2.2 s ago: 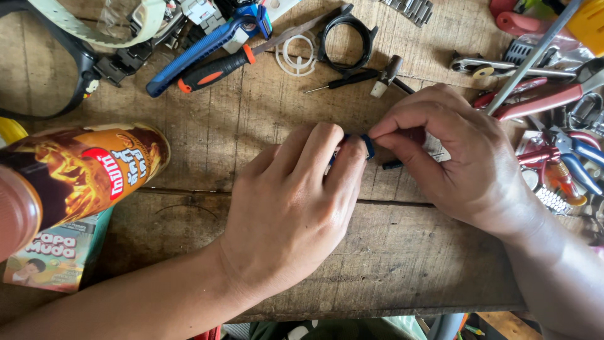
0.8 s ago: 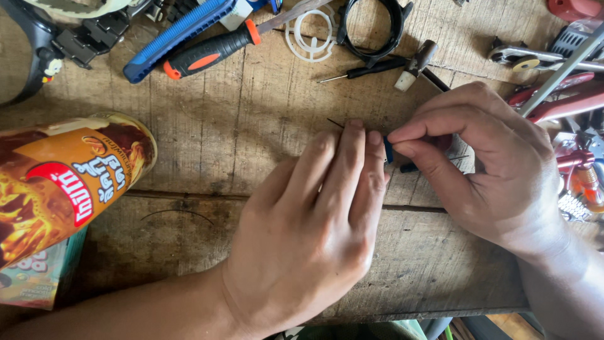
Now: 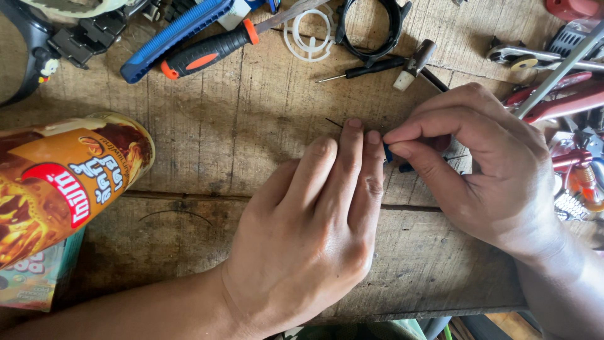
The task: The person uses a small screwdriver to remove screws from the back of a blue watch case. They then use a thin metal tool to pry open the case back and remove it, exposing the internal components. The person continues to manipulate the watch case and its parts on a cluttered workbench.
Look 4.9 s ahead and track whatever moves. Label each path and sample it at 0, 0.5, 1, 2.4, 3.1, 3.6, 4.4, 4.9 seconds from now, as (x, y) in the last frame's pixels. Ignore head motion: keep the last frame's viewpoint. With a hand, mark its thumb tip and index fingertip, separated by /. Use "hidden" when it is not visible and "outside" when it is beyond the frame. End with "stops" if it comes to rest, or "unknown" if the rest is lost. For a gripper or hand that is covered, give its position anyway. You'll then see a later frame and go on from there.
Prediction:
blue watch case: (386, 152) (382, 159) (381, 159) (383, 157) (387, 168) (392, 168) (400, 167) (402, 160)
left hand: (363, 185)/(371, 135) (357, 182)/(369, 133) (375, 173)/(367, 132) (386, 180)/(370, 136) (393, 184)/(374, 135) (392, 189)/(380, 134) (396, 188)/(389, 137) (395, 189)/(391, 137)
right hand: (396, 137)/(394, 134) (389, 142)/(390, 137) (389, 141)/(387, 132) (393, 152)/(389, 129) (382, 145)/(394, 137) (390, 156)/(399, 137) (401, 149)/(407, 136) (408, 144)/(414, 131)

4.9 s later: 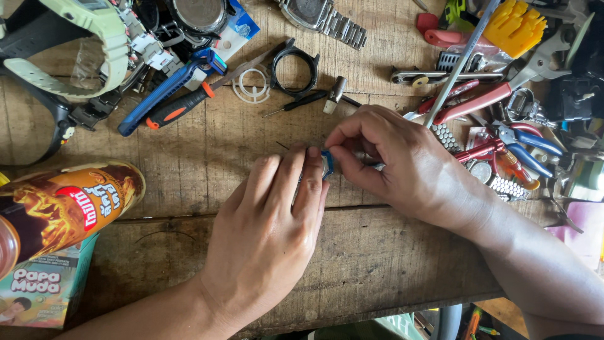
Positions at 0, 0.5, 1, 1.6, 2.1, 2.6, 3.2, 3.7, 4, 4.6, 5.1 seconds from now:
left hand: (326, 187)/(314, 149) (331, 180)/(314, 153) (319, 173)/(308, 158) (318, 172)/(309, 158) (319, 173)/(309, 155) (320, 173)/(309, 153) (318, 172)/(309, 154) (314, 171)/(306, 156) (316, 175)/(308, 154) (303, 181)/(301, 162) (300, 176)/(294, 166)
right hand: (335, 154)/(336, 143) (339, 154)/(336, 147) (335, 160)/(331, 154) (332, 159)/(330, 153) (330, 159)/(330, 149) (331, 158)/(325, 152) (334, 159)/(334, 148) (338, 152)/(335, 143) (341, 154)/(333, 147) (339, 156)/(330, 150) (348, 150)/(343, 143)

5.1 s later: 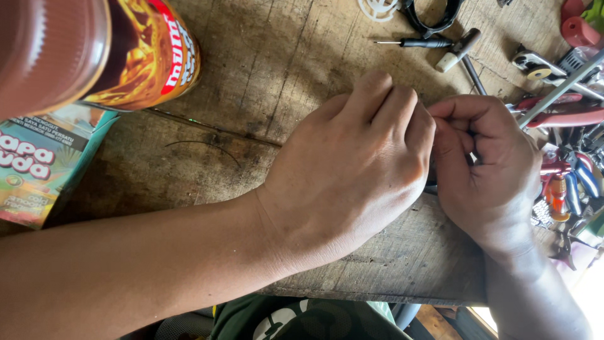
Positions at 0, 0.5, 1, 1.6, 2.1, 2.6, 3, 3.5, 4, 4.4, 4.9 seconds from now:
blue watch case: hidden hidden (433, 116) (443, 122) (445, 118) (447, 117) (446, 118) (447, 118) (440, 121) (437, 117) (428, 117)
small black precision screwdriver: (430, 189) (430, 189) (430, 189) (464, 172) (493, 118) (479, 116) (470, 118) (467, 132) (466, 131) (449, 129) (427, 125)
left hand: (410, 133)/(406, 119) (409, 135)/(412, 112) (395, 140)/(417, 109) (430, 138)/(432, 107) (418, 131)/(433, 103) (422, 128)/(435, 105) (420, 129)/(431, 109) (421, 127)/(433, 109) (413, 137)/(428, 111) (407, 141)/(426, 114) (395, 141)/(412, 119)
right hand: (441, 124)/(438, 114) (436, 115)/(434, 108) (472, 124)/(468, 111) (474, 175)/(470, 160) (501, 119)/(546, 98) (481, 118)/(538, 95) (473, 119)/(515, 92) (495, 140)/(511, 112) (494, 145)/(500, 115) (451, 133)/(485, 121) (458, 126)/(485, 151)

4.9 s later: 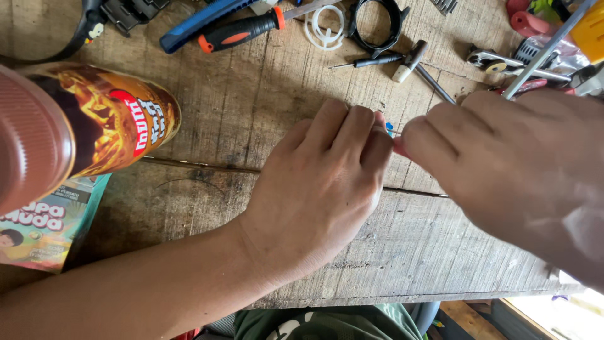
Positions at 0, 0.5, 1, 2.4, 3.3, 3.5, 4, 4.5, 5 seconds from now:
blue watch case: (389, 129) (390, 129) (388, 128) (378, 144) (374, 140) (373, 138) (377, 139) stops
left hand: (364, 154)/(375, 133) (363, 153)/(374, 136) (365, 149)/(371, 138) (403, 171)/(356, 139) (386, 160)/(352, 134) (389, 160)/(351, 135) (393, 158)/(353, 144) (391, 160)/(355, 135) (391, 159)/(356, 138)
right hand: (420, 132)/(449, 152) (472, 120)/(450, 142) (434, 121)/(444, 141) (506, 98)/(479, 99) (391, 124)/(404, 121) (393, 124)/(404, 116) (399, 119)/(412, 116) (408, 130)/(400, 122) (401, 125)/(389, 124)

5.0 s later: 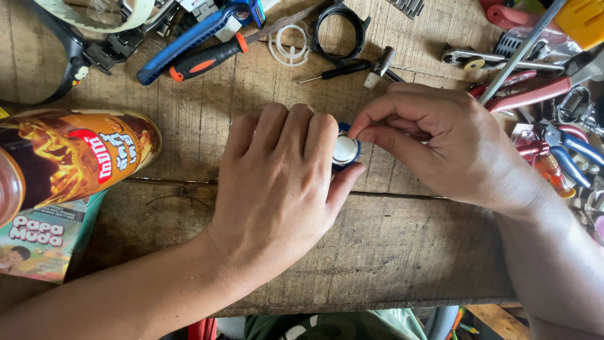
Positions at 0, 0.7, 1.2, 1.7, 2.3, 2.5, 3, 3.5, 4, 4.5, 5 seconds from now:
small black precision screwdriver: hidden (417, 109) (442, 94) (385, 130) (378, 133) (387, 132) (375, 137) (382, 134) (372, 137) (387, 130) (378, 132)
right hand: (367, 131)/(355, 131) (358, 138)/(365, 127) (447, 99)/(402, 72) (407, 125)/(408, 118) (395, 129)/(399, 120) (378, 135)/(403, 119) (363, 140)/(397, 133) (378, 130)/(413, 136) (372, 136)/(402, 134) (385, 141)/(408, 123) (378, 147)/(432, 152)

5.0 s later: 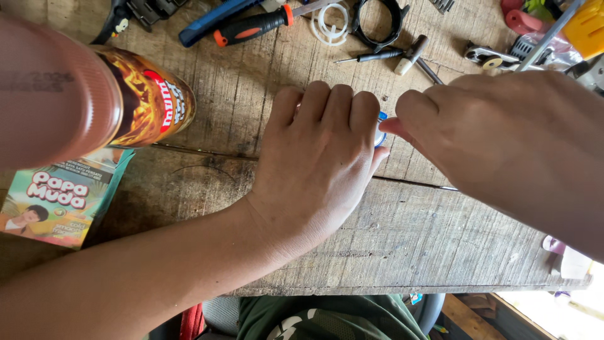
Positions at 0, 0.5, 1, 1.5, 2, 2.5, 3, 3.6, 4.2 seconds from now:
blue watch case: (379, 130) (381, 130) (377, 133) (382, 141) (387, 142) (396, 142) (411, 140) (422, 141) (424, 134)
small black precision screwdriver: (404, 119) (396, 120) (476, 104) (465, 113) hidden hidden hidden hidden hidden
small black precision screwdriver: (375, 56) (375, 56) (375, 56) (375, 56) (354, 48) (461, 112) (472, 123) (430, 123) (436, 115)
left hand: (380, 146)/(356, 128) (381, 146)/(354, 125) (387, 142)/(355, 118) (409, 158)/(359, 134) (406, 162)/(368, 134) (416, 162)/(388, 127) (437, 170)/(414, 114) (433, 165)/(416, 131) (431, 157)/(413, 129)
right hand: (401, 134)/(454, 140) (406, 137)/(460, 138) (458, 123)/(460, 103) (424, 82)/(425, 70) (368, 48)/(377, 32) (451, 105)/(481, 89) (497, 124)/(471, 95) (476, 134)/(507, 108) (480, 134)/(509, 104)

